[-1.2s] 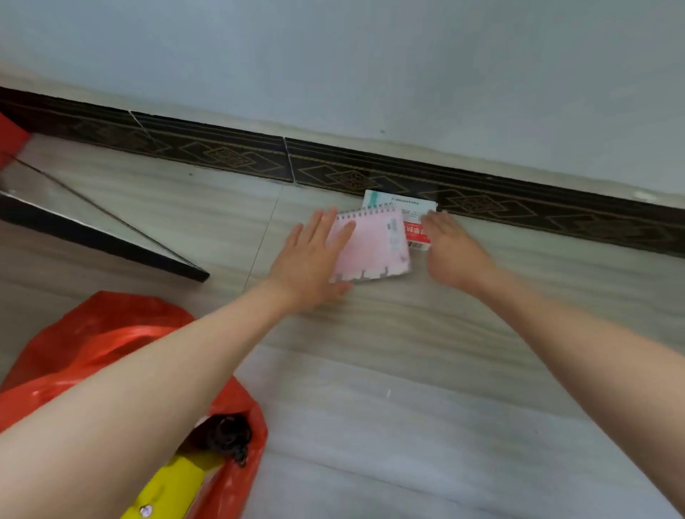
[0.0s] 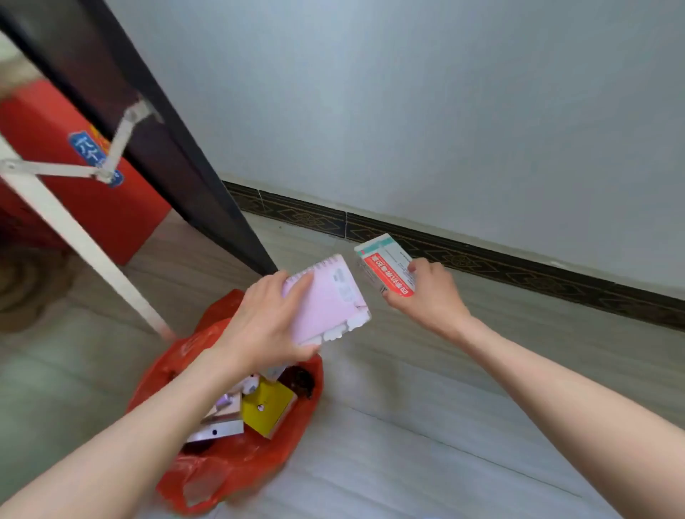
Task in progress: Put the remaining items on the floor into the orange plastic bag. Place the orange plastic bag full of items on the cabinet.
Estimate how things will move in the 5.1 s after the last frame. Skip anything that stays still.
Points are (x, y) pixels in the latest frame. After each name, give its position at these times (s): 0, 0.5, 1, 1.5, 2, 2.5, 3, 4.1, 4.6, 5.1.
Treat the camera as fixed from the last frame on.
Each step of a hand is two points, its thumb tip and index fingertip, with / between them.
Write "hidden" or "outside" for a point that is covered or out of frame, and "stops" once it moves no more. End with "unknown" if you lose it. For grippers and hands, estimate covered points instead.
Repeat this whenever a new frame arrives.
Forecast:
pink spiral notebook: (321, 303) (227, 450) (210, 381) (188, 387) (206, 418) (218, 430) (170, 475) hidden hidden hidden
white and red medicine box: (389, 268) (294, 374) (250, 359) (173, 420) (121, 447) (121, 447) (110, 466) (305, 467) (302, 453) (308, 354)
orange plastic bag: (227, 405) (227, 405) (227, 405) (244, 391) (231, 396) (242, 390) (215, 393) (361, 412) (361, 406) (357, 383)
left hand: (315, 344)/(304, 276) (232, 518)/(210, 416) (230, 442)/(193, 388) (139, 455)/(138, 449) (96, 448)/(98, 444) (110, 431)/(114, 430) (47, 414)/(50, 421) (233, 443)/(232, 452) (223, 332)/(233, 366) (233, 352)/(249, 341)
right hand: (386, 288)/(409, 266) (303, 391)/(331, 350) (270, 367)/(293, 343) (215, 460)/(223, 408) (222, 383)/(224, 382) (282, 328)/(280, 337) (269, 320)/(281, 338) (464, 286)/(460, 307) (449, 274)/(448, 288) (446, 305)/(439, 276)

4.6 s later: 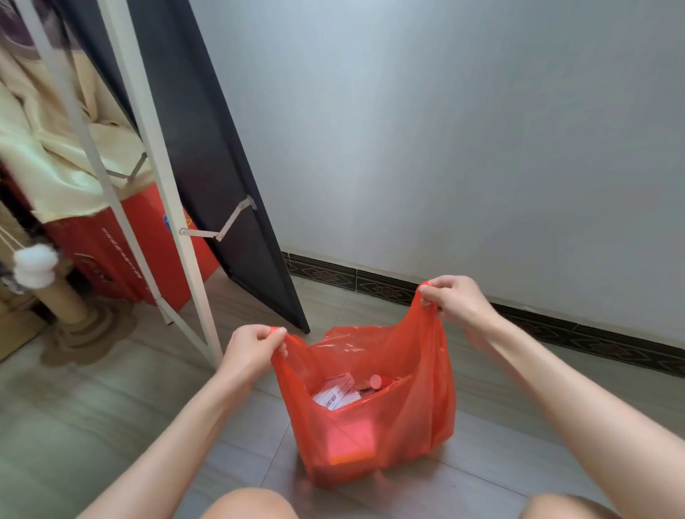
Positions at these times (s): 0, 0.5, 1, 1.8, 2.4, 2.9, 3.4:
white and red medicine box: (333, 392) (336, 338) (144, 18) hidden hidden hidden hidden
orange plastic bag: (369, 401) (367, 350) (255, 32) hidden hidden hidden hidden
left hand: (283, 328)/(289, 347) (288, 339)/(298, 334) (26, 46)/outside unknown
right hand: (419, 290)/(417, 295) (420, 311)/(415, 294) (416, 4)/outside unknown

